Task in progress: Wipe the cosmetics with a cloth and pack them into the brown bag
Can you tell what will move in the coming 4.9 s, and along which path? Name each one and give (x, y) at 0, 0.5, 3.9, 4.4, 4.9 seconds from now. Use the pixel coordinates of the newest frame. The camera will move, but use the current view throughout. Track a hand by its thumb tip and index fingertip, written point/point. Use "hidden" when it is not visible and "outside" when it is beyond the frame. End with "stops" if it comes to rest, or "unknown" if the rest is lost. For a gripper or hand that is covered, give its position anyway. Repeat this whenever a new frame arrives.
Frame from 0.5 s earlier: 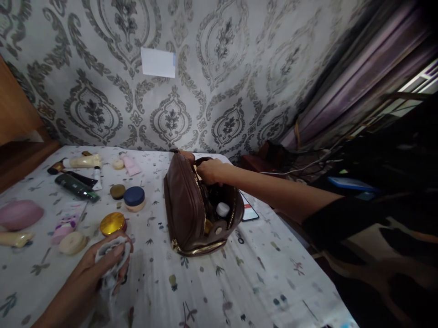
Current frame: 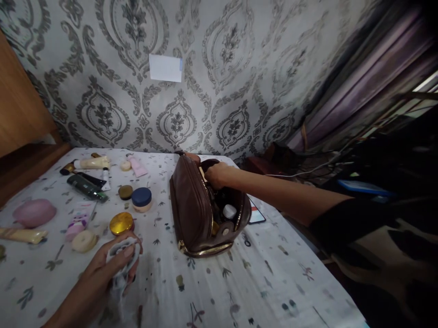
white cloth: (122, 264) (121, 264) hidden (133, 249) (127, 263)

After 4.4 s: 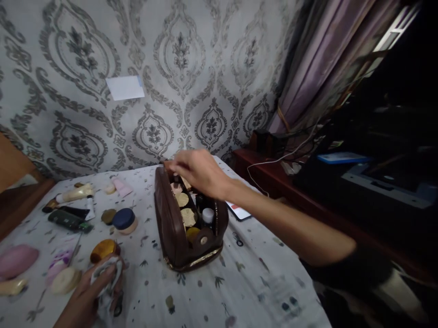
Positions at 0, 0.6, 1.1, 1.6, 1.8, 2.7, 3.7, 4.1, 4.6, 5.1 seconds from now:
white cloth: (107, 281) (99, 299) (14, 289) (59, 270) (96, 264) (88, 272) (87, 296) (90, 291) (94, 290) (95, 288)
gold-lidded jar: (105, 251) (105, 251) (105, 251) (104, 255) hidden hidden (84, 258) stops
cream-colored tube: (76, 194) (76, 194) (76, 194) (76, 194) (76, 194) (76, 194) (77, 193) (79, 194) (70, 198) (61, 202)
left hand: (120, 260)/(118, 271) (106, 263)/(113, 275) outside/(14, 274) (51, 256)/(62, 253) (95, 259)/(101, 243) (90, 265)/(103, 260) (92, 282)/(93, 294) (94, 277)/(97, 286) (100, 277)/(99, 284) (98, 277)/(99, 286)
right hand: (172, 169)/(175, 176) (132, 313)/(119, 310) (109, 268)/(113, 240) (100, 269)/(105, 250) (102, 267)/(99, 253) (111, 267)/(105, 251) (74, 192)/(81, 186) (77, 194)/(83, 188) (67, 205)/(72, 198) (61, 202)/(66, 203)

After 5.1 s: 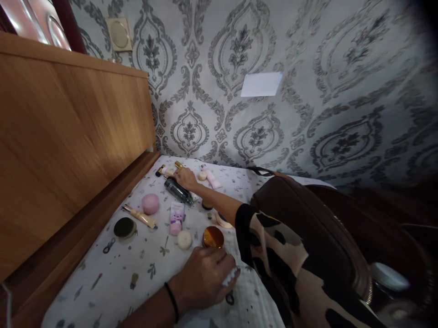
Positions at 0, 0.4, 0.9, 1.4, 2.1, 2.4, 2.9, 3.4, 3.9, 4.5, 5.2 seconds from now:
white cloth: (231, 276) (230, 280) (228, 276) (228, 281) (218, 258) (211, 250) (211, 251) (230, 245) (249, 251) (232, 267) (247, 258)
peach jar with navy lid: (223, 220) (223, 220) (223, 220) (223, 220) (227, 217) (227, 219) (223, 219) (229, 222) (235, 234) (244, 253) (255, 246)
dark green bottle: (178, 190) (167, 193) (176, 192) stops
left hand: (236, 268)/(232, 275) (236, 271)/(232, 274) (235, 271)/(231, 277) (240, 278)/(235, 288) (221, 256)/(219, 248) (214, 249)/(210, 238) (217, 248)/(210, 235) (240, 243)/(234, 230) (263, 249)/(261, 241) (244, 228)/(239, 226) (249, 242)/(239, 216)
right hand: (175, 174)/(174, 175) (167, 193)/(170, 190) (187, 176)/(182, 180) (244, 216)/(242, 204) (221, 223)/(230, 210) (219, 225)/(230, 214) (219, 226)/(227, 217) (222, 229)/(233, 214) (232, 258)/(234, 236) (236, 271)/(241, 233) (253, 260)/(251, 235)

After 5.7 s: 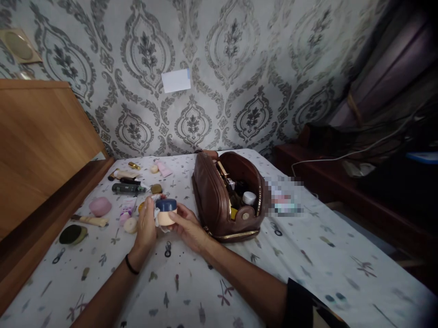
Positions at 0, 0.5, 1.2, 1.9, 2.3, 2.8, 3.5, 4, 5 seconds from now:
white cloth: (164, 214) (163, 213) (168, 210) (158, 220) (152, 217) (147, 219) (151, 226) (156, 227) (160, 210)
peach jar with navy lid: (167, 211) (172, 209) (178, 207) (169, 214) (164, 217) (162, 224) (161, 233) (157, 240) (168, 214)
right hand: (170, 213)/(168, 207) (165, 216)/(167, 208) (173, 207)/(173, 204) (170, 213)/(169, 207) (170, 208)/(162, 215) (168, 207)/(159, 219) (155, 234)/(156, 225) (151, 256)/(151, 234) (161, 224)/(164, 213)

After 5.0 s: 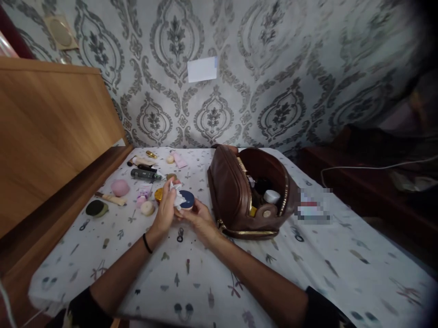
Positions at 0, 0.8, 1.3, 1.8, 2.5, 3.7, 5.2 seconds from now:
left hand: (173, 187)/(175, 180) (174, 185)/(179, 184) (174, 184)/(180, 189) unknown
right hand: (178, 210)/(180, 200) (190, 198)/(190, 195) (194, 194)/(190, 188) (186, 201)/(183, 197) (191, 198)/(187, 193) (189, 200)/(186, 192) (192, 194)/(178, 207)

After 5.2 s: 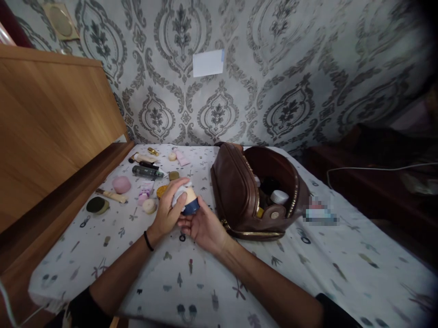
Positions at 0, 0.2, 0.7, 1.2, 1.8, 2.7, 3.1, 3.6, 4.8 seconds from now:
white cloth: (180, 194) (177, 190) (187, 201) (181, 198) (180, 199) (176, 194) (178, 198) (173, 199) (191, 214)
peach jar with navy lid: (190, 201) (188, 200) (194, 194) (192, 191) (191, 197) (187, 197) (189, 205) (236, 207) hidden
left hand: (186, 192)/(190, 182) (181, 187)/(186, 178) (194, 202)/(193, 180) (198, 203)/(185, 178) (191, 210)/(193, 182) (186, 190)/(188, 184) (183, 192)/(187, 186) (176, 184)/(179, 190) (194, 195)/(193, 202)
right hand: (195, 193)/(181, 206) (194, 197)/(187, 201) (196, 197)/(193, 195) (200, 193)/(189, 196) (197, 194)/(193, 193) (186, 210)/(194, 190) (183, 218)/(188, 189) (224, 236)/(229, 178) (242, 171)/(238, 151)

